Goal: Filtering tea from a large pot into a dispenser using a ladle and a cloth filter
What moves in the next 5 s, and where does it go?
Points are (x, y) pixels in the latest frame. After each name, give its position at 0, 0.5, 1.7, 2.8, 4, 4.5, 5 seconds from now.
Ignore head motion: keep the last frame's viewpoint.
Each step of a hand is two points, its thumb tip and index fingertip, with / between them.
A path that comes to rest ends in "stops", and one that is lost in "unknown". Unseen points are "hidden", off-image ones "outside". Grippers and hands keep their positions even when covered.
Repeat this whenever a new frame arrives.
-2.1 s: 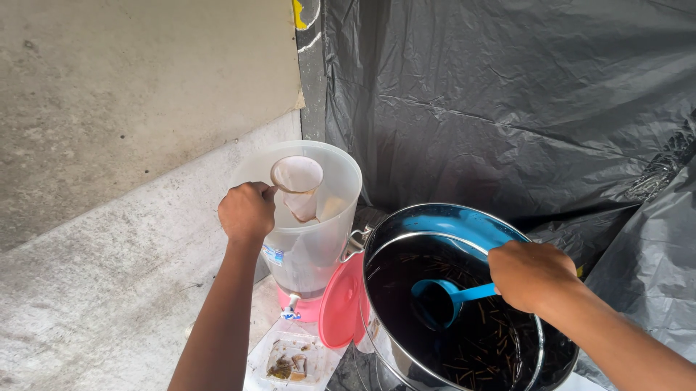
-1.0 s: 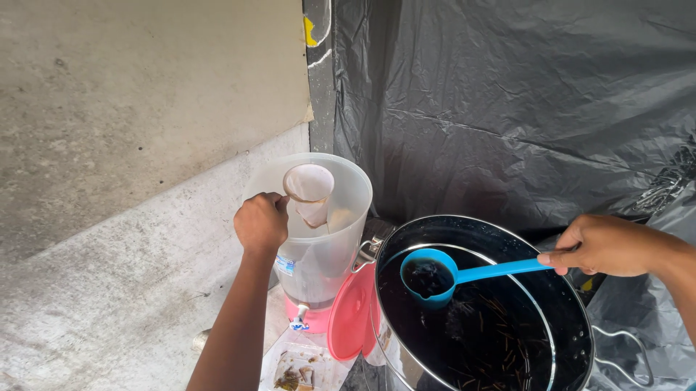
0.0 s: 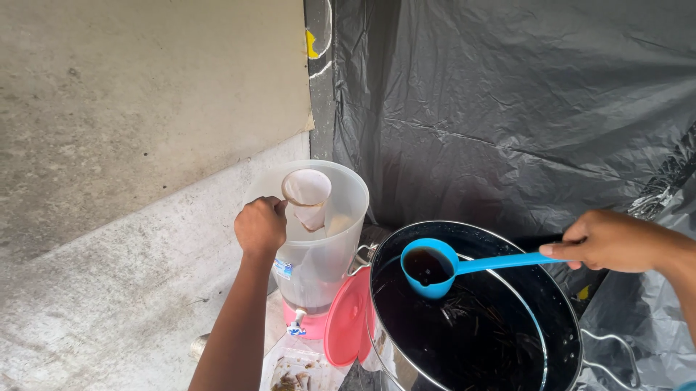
blue plastic ladle: (458, 267) (467, 269) (453, 212) (341, 157) stops
white cloth filter with handle: (307, 199) (310, 198) (315, 210) stops
right hand: (541, 251)/(581, 273) (556, 248)/(600, 266) (563, 199)/(589, 220) (391, 155)/(417, 158) (392, 168)/(415, 171) (397, 174)/(410, 167) (395, 174)/(411, 167)

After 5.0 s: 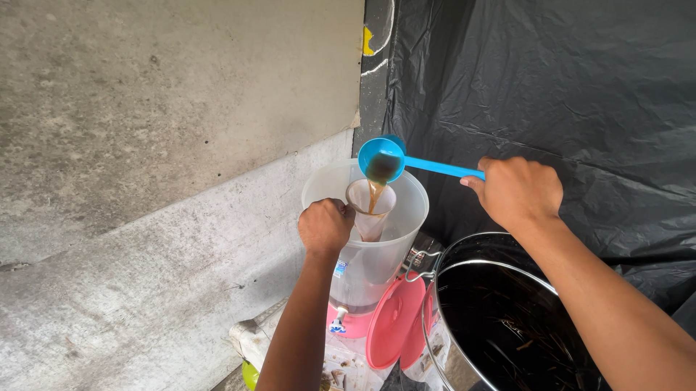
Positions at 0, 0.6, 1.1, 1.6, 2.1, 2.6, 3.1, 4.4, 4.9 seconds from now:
blue plastic ladle: (406, 161) (395, 154) (427, 161) (477, 227) (532, 301) (516, 326) (512, 321) (509, 324) (505, 328)
right hand: (471, 183)/(485, 176) (467, 180)/(484, 174) (512, 189)/(529, 188) unknown

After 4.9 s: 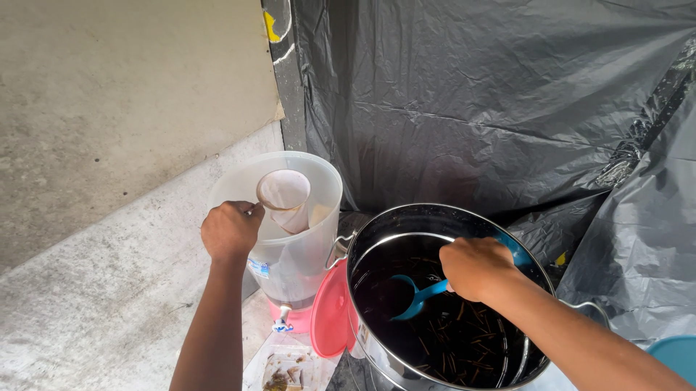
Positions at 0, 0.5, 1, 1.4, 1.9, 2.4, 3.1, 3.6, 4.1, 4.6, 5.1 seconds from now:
blue plastic ladle: (421, 295) (425, 281) (428, 263) (436, 247) (440, 245) (449, 228) (432, 190) (345, 154) (314, 149) (306, 150) (302, 151)
left hand: (254, 209)/(253, 210) (255, 210)/(254, 212) (253, 210)/(255, 219) (252, 207)/(253, 223) (256, 204)/(256, 219) (257, 203)/(255, 221) (254, 208)/(262, 218) (257, 212)/(261, 223) (257, 206)/(257, 224) (253, 211)/(257, 221) (256, 211)/(258, 215)
right hand: (456, 280)/(462, 279) (492, 259)/(512, 262) (507, 238)/(543, 248) (531, 237)/(554, 246) (535, 230)/(555, 241) (559, 214)/(570, 223) (541, 177)/(550, 185) (412, 148)/(436, 140) (372, 153)/(389, 146) (365, 154)/(378, 154) (366, 159)/(376, 155)

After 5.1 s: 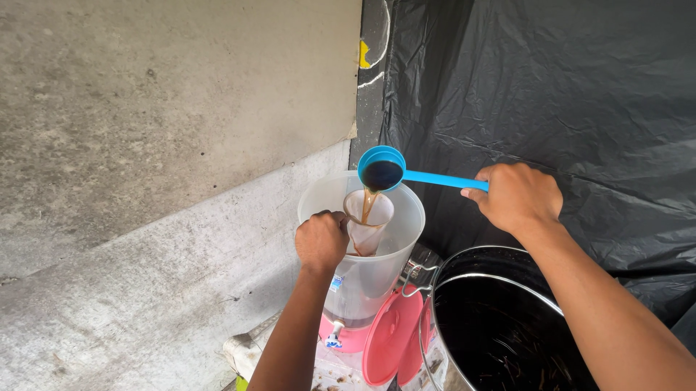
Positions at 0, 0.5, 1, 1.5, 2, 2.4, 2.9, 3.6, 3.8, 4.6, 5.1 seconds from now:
blue plastic ladle: (406, 175) (406, 175) (407, 176) (407, 176) (408, 175) (409, 174) (406, 176) (399, 174) (409, 170) (503, 233) (540, 325)
right hand: (472, 193)/(480, 191) (474, 196)/(481, 187) (476, 200)/(482, 187) (477, 201)/(483, 188) (477, 203)/(484, 188) (480, 204)/(486, 191) (475, 206)/(482, 195) (476, 207)/(486, 201) (483, 207)/(493, 204) (640, 254)/(637, 248) (655, 325)/(646, 328)

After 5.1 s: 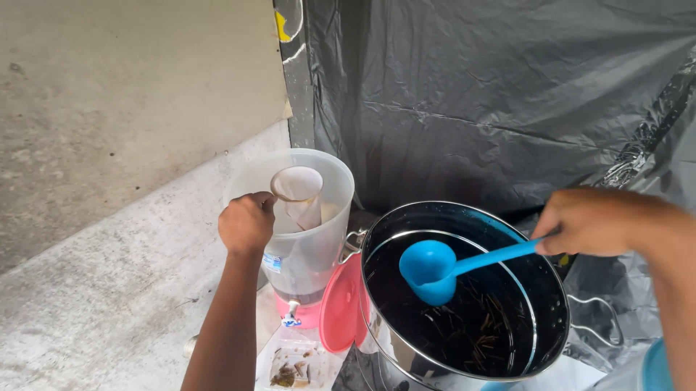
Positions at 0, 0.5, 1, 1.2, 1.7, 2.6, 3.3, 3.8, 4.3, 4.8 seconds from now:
blue plastic ladle: (456, 268) (443, 297) (443, 295) (439, 291) (437, 295) (454, 315) (448, 254) (455, 234) (458, 219) (377, 164)
right hand: (542, 250)/(539, 254) (485, 277)/(492, 268) (478, 282)/(485, 266) (474, 282)/(482, 266) (471, 287)/(483, 273) (518, 283)/(531, 285) (544, 238)/(538, 250) (566, 217)/(559, 228) (574, 200)/(570, 199) (467, 144)/(475, 159)

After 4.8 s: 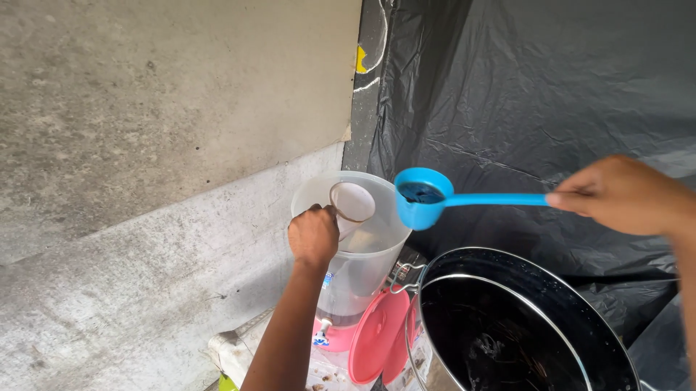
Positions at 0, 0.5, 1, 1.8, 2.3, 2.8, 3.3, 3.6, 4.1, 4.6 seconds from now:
blue plastic ladle: (450, 200) (400, 177) (395, 180) (395, 182) (395, 182) (394, 183) (395, 180) stops
right hand: (552, 197)/(555, 212) (463, 181)/(468, 181) (458, 189)/(459, 187) (459, 194)/(461, 187) (459, 201)/(460, 192) stops

